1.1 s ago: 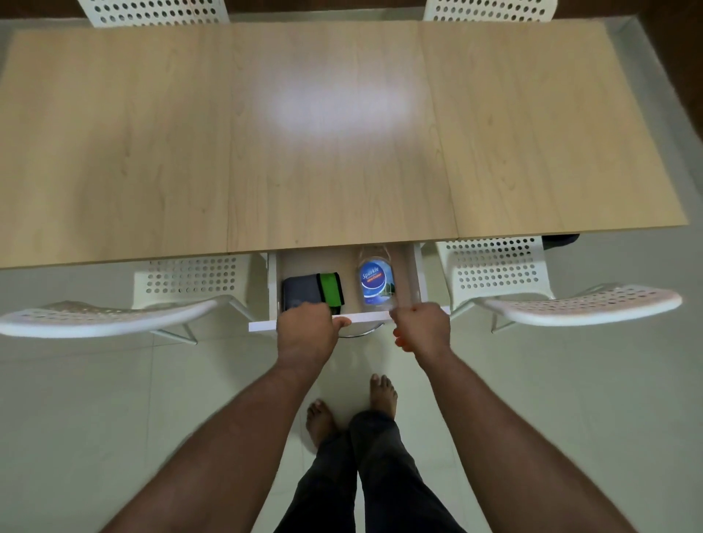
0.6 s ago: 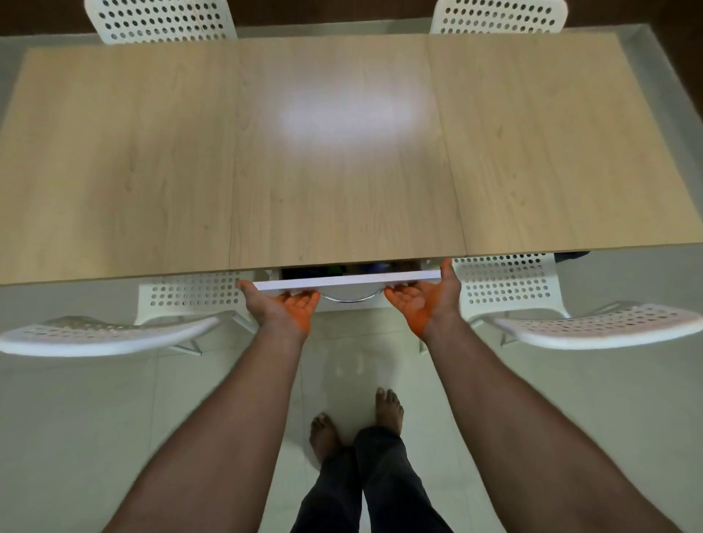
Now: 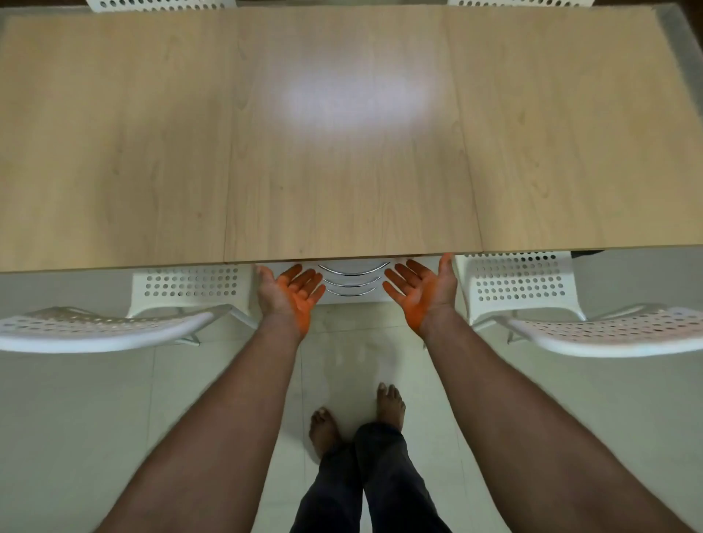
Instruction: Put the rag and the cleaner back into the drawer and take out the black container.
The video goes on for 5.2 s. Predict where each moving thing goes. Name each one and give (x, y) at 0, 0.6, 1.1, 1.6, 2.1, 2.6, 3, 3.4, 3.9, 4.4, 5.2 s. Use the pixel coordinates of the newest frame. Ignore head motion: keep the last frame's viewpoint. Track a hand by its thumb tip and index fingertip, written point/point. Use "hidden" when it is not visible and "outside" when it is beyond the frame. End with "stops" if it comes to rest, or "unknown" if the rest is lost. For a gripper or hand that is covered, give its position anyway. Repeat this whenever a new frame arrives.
white second drawer with metal handle: (354, 282) (348, 283) (354, 319) (352, 356) (349, 340) (339, 303) (346, 288) (318, 302) (318, 302) hidden hidden
black square container: hidden hidden (350, 293) (351, 325) (363, 310) (370, 310) (372, 306) (363, 303) (353, 228) (356, 118) (357, 71)
black square container: hidden hidden (349, 296) (350, 328) (362, 312) (368, 313) (370, 309) (361, 306) (351, 232) (354, 122) (324, 103)
left hand: (265, 265)/(306, 267) (336, 299)/(332, 281) (341, 332)/(338, 311) (345, 380)/(331, 351) (344, 345)/(324, 359) (282, 285)/(318, 280) (293, 273)/(323, 276) (327, 295)/(342, 304) (303, 223)/(312, 244) (308, 118)/(316, 132) (286, 101)/(291, 101)
right hand: (442, 253)/(401, 263) (363, 315)/(355, 285) (364, 352)/(356, 342) (365, 330)/(371, 329) (388, 314)/(390, 314) (396, 315)/(393, 316) (401, 312)/(396, 313) (400, 312)/(392, 311) (402, 237)/(399, 240) (393, 119)/(398, 119) (388, 83)/(393, 81)

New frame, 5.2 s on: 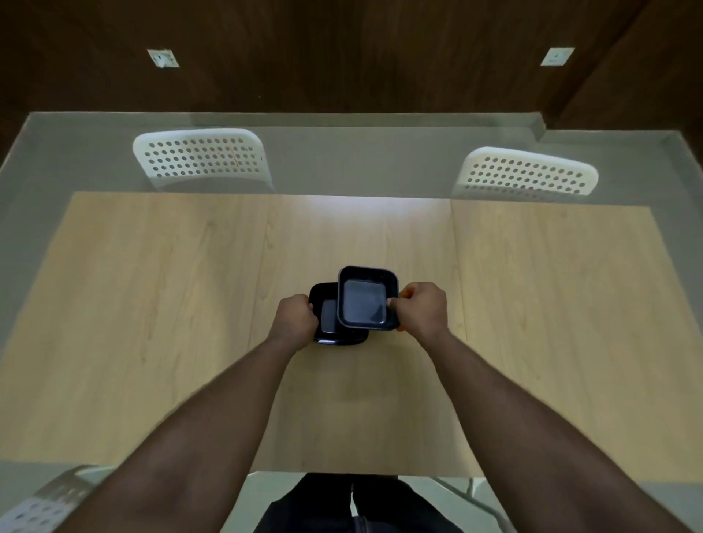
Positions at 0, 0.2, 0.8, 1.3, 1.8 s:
black square container: (368, 298) (385, 299) (386, 310) (394, 308) (395, 309)
left hand: (302, 311)/(306, 321) (292, 307)/(294, 317) (337, 350)/(341, 279) (334, 345)/(339, 278) (332, 342)/(338, 275)
right hand: (396, 309)/(400, 313) (415, 310)/(417, 314) (372, 320)/(394, 275) (390, 343)/(387, 279) (390, 341)/(388, 277)

